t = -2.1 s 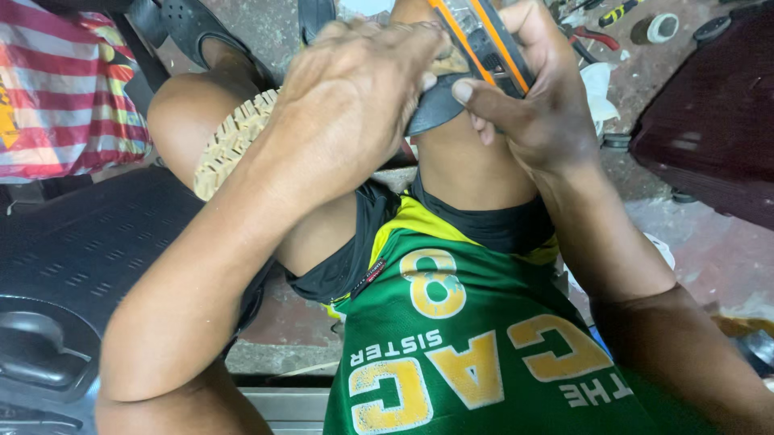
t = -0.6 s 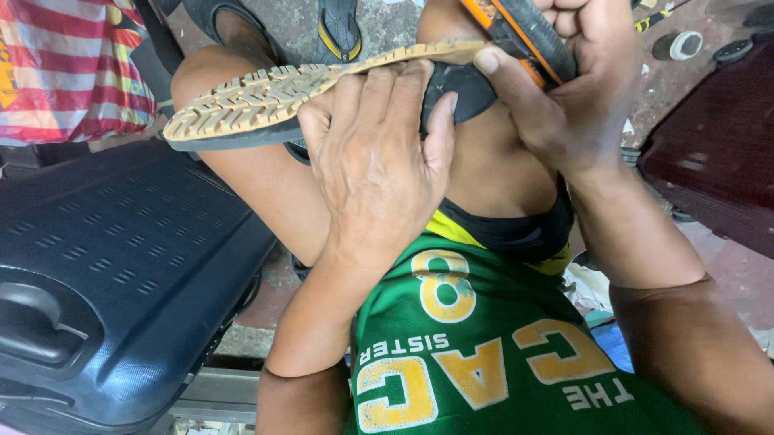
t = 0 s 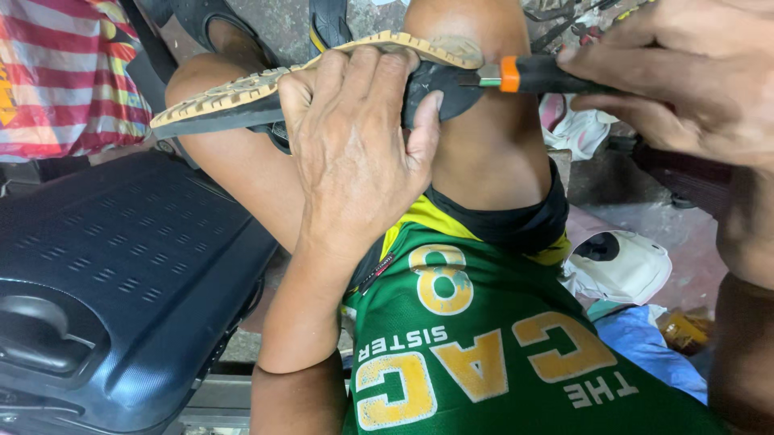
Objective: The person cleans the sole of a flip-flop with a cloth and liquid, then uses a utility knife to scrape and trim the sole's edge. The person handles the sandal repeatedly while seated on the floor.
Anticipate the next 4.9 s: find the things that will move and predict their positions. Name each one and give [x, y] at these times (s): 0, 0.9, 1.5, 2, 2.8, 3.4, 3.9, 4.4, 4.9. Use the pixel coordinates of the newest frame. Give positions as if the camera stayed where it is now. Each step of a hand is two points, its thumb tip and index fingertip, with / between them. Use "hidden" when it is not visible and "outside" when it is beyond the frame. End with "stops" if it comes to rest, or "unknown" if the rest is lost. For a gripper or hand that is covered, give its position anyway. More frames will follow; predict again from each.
black flip-flop with yellow strap and tan sole: [312, 87] [328, 86] [328, 95] [324, 99] [319, 99] [322, 98] [319, 99] [311, 99] [317, 102]
orange and black utility knife: [556, 75] [551, 58] [576, 61] [544, 106] [535, 107] [572, 116] [508, 90] [512, 92] [527, 87]
left hand: [430, 105]/[404, 67] [449, 71]/[417, 105] [443, 89]/[412, 112] [439, 90]/[411, 117] [438, 80]/[408, 115] [430, 77]/[406, 115] [428, 74]/[404, 113] [429, 69]/[404, 106] [422, 66]/[402, 102]
right hand: [585, 108]/[578, 59] [569, 74]/[553, 28] [596, 76]/[586, 31] [564, 138]/[552, 82] [562, 143]/[541, 84] [580, 149]/[579, 94] [531, 122]/[528, 70] [529, 124]/[532, 94] [557, 122]/[547, 81]

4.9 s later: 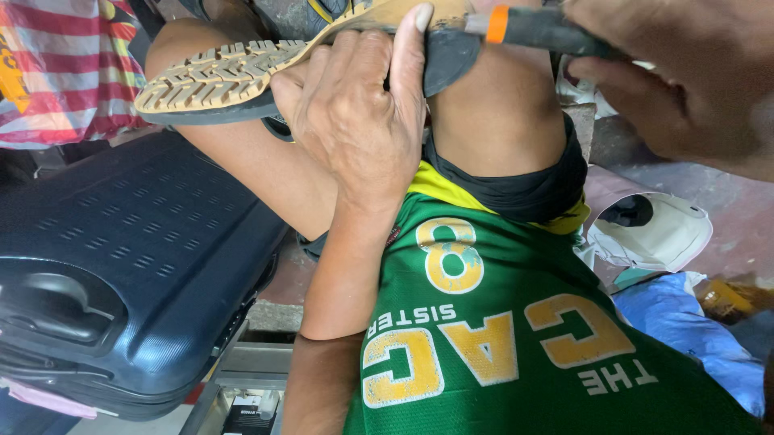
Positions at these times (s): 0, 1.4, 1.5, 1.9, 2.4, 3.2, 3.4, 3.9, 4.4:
black flip-flop with yellow strap and tan sole: [300, 63] [297, 57] [298, 56] [292, 51] [306, 54] outside [462, 25] [458, 52] [417, 13]
orange and black utility knife: [544, 30] [544, 50] [527, 54] [523, 45] [680, 57] outside outside [584, 19] [551, 25]
left hand: [418, 12]/[397, 57] [424, 9]/[396, 54] [425, 13]/[399, 53] [426, 9]/[401, 54] [425, 49]/[397, 37] [499, 68]/[433, 108] [539, 95]/[423, 2] [475, 106]/[438, 29] [455, 82]/[446, 40]
right hand: [580, 71]/[569, 20] [601, 92]/[578, 69] [586, 81]/[566, 63] [547, 45]/[551, 57] [608, 30]/[595, 8] [527, 7]/outside [521, 42]/[592, 3] [516, 60]/[580, 27] [508, 73]/[562, 29]

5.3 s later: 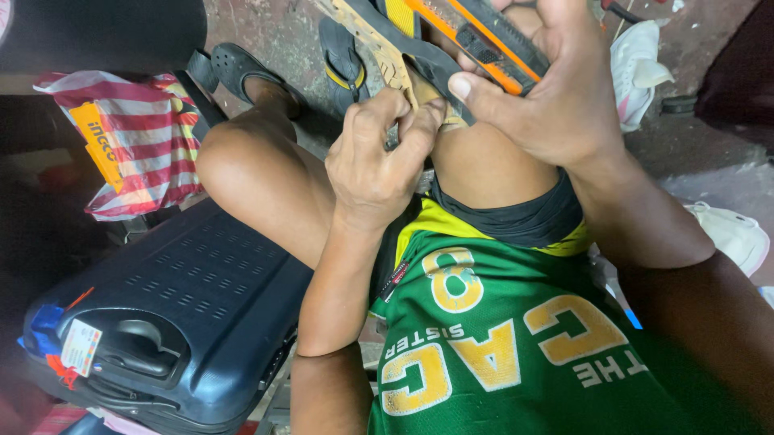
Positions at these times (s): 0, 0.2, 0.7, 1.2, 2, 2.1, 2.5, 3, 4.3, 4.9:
black flip-flop with yellow strap and tan sole: [393, 42] [381, 47] [378, 45] [379, 38] [371, 47] [374, 48] [402, 47] [400, 53] [394, 57] [303, 62]
orange and black utility knife: [484, 39] [483, 36] [451, 56] [448, 57] [549, 137] [541, 137] [529, 127] [517, 129] [501, 135] [519, 140]
left hand: [426, 117]/[436, 103] [425, 125]/[440, 86] [432, 105]/[403, 110] [419, 104]/[410, 101] [440, 105]/[445, 98] [442, 103]/[445, 99] [438, 87]/[437, 97] [434, 87]/[433, 97] [420, 97]/[431, 91] [443, 117]/[442, 110]
right hand: [458, 75]/[494, 2] [456, 71]/[485, 7] [445, 87]/[482, 40] [450, 82]/[481, 40] [557, 158]/[568, 119] [551, 156]/[561, 119] [533, 152]/[544, 109] [527, 158]/[537, 113] [517, 166]/[510, 120] [535, 169]/[525, 124]

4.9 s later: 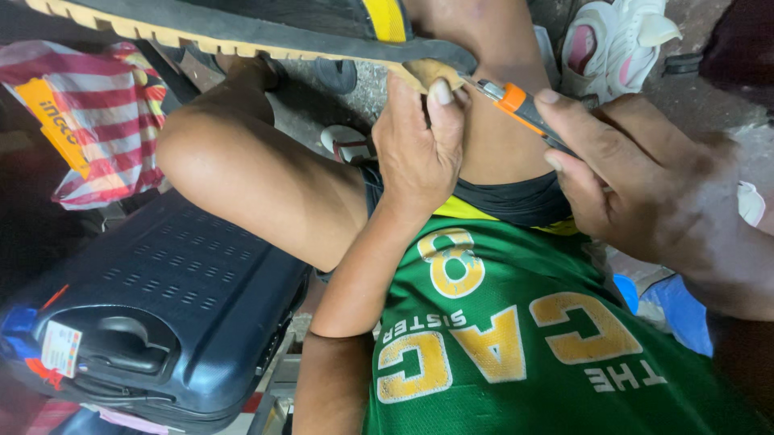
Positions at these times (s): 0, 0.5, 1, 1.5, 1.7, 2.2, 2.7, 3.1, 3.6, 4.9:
black flip-flop with yellow strap and tan sole: [278, 27] [266, 40] [344, 26] [388, 25] [383, 26] [394, 21] [399, 19] [372, 24] [314, 16] [319, 14]
orange and black utility knife: [530, 114] [515, 105] [520, 98] [596, 111] [572, 30] [480, 26] [493, 27] [467, 35] [500, 27] [472, 39]
left hand: [442, 88]/[441, 80] [453, 88]/[444, 77] [451, 80]/[438, 74] [405, 61]/[415, 47] [405, 61]/[419, 62] [433, 56]/[419, 95] [433, 67]/[428, 59] [429, 68]/[430, 59] [463, 68]/[459, 76] [449, 73]/[440, 82]
right hand: [547, 146]/[538, 95] [535, 156]/[527, 92] [545, 154]/[535, 91] [588, 143]/[611, 66] [514, 63]/[540, 31] [455, 58]/[457, 14] [469, 47]/[480, 10] [452, 77]/[473, 24] [480, 62]/[507, 15] [458, 79]/[476, 42]

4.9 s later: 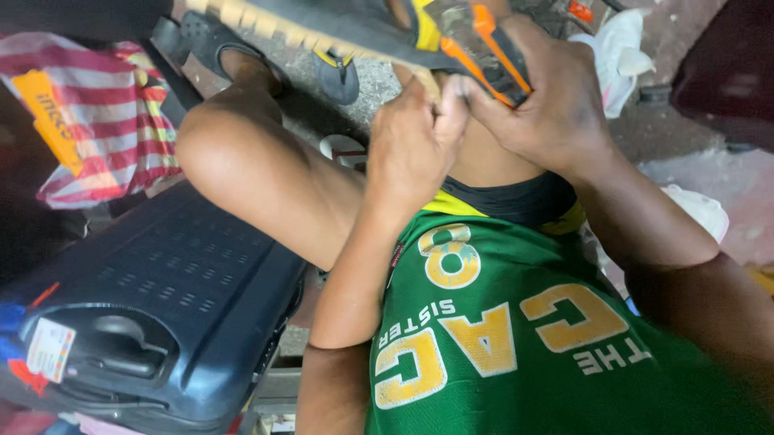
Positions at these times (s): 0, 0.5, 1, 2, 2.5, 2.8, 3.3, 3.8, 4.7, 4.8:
black flip-flop with yellow strap and tan sole: [345, 27] [285, 52] [282, 22] outside outside [444, 1] outside [417, 1] outside outside
orange and black utility knife: [484, 58] [513, 67] [567, 29] [555, 93] [549, 90] [535, 90] [531, 90] [559, 116] [567, 100] [570, 100]
left hand: [462, 87]/[451, 96] [465, 115]/[460, 105] [485, 80]/[478, 117] [471, 26]/[464, 96] [466, 19]/[459, 91] [463, 19]/[456, 85] [456, 24]/[454, 90] [480, 61]/[466, 118] [503, 82]/[484, 103] [504, 84]/[485, 105]
right hand: [469, 94]/[487, 61] [492, 86]/[499, 57] [519, 77]/[559, 28] [545, 114]/[578, 71] [539, 117]/[572, 65] [527, 118]/[558, 72] [522, 126]/[548, 82] [559, 137]/[582, 89] [580, 149]/[587, 88] [585, 150]/[591, 92]

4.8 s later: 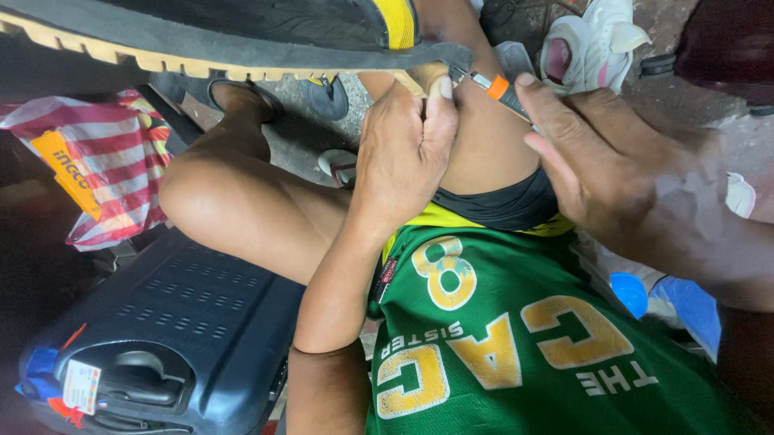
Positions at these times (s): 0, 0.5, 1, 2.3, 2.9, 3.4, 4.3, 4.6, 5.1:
black flip-flop with yellow strap and tan sole: [248, 31] [255, 34] [283, 24] [248, 72] [298, 74] [310, 74] [327, 52] [322, 59] [330, 72]
orange and black utility knife: [510, 98] [504, 91] [505, 89] [495, 77] [580, 26] hidden hidden hidden hidden
left hand: [449, 88]/[436, 110] [459, 88]/[440, 97] [461, 82]/[444, 93] [333, 111]/[357, 161] [327, 111]/[341, 135] [325, 105]/[340, 127] [361, 127]/[360, 127] [348, 127]/[353, 128] [340, 94]/[327, 121]
right hand: [535, 145]/[527, 89] [523, 136]/[519, 78] [532, 129]/[515, 72] [516, 115]/[486, 65] outside/[573, 31] outside/[536, 1] [340, 69]/[317, 81] [340, 87]/[308, 74] [346, 106]/[332, 64]

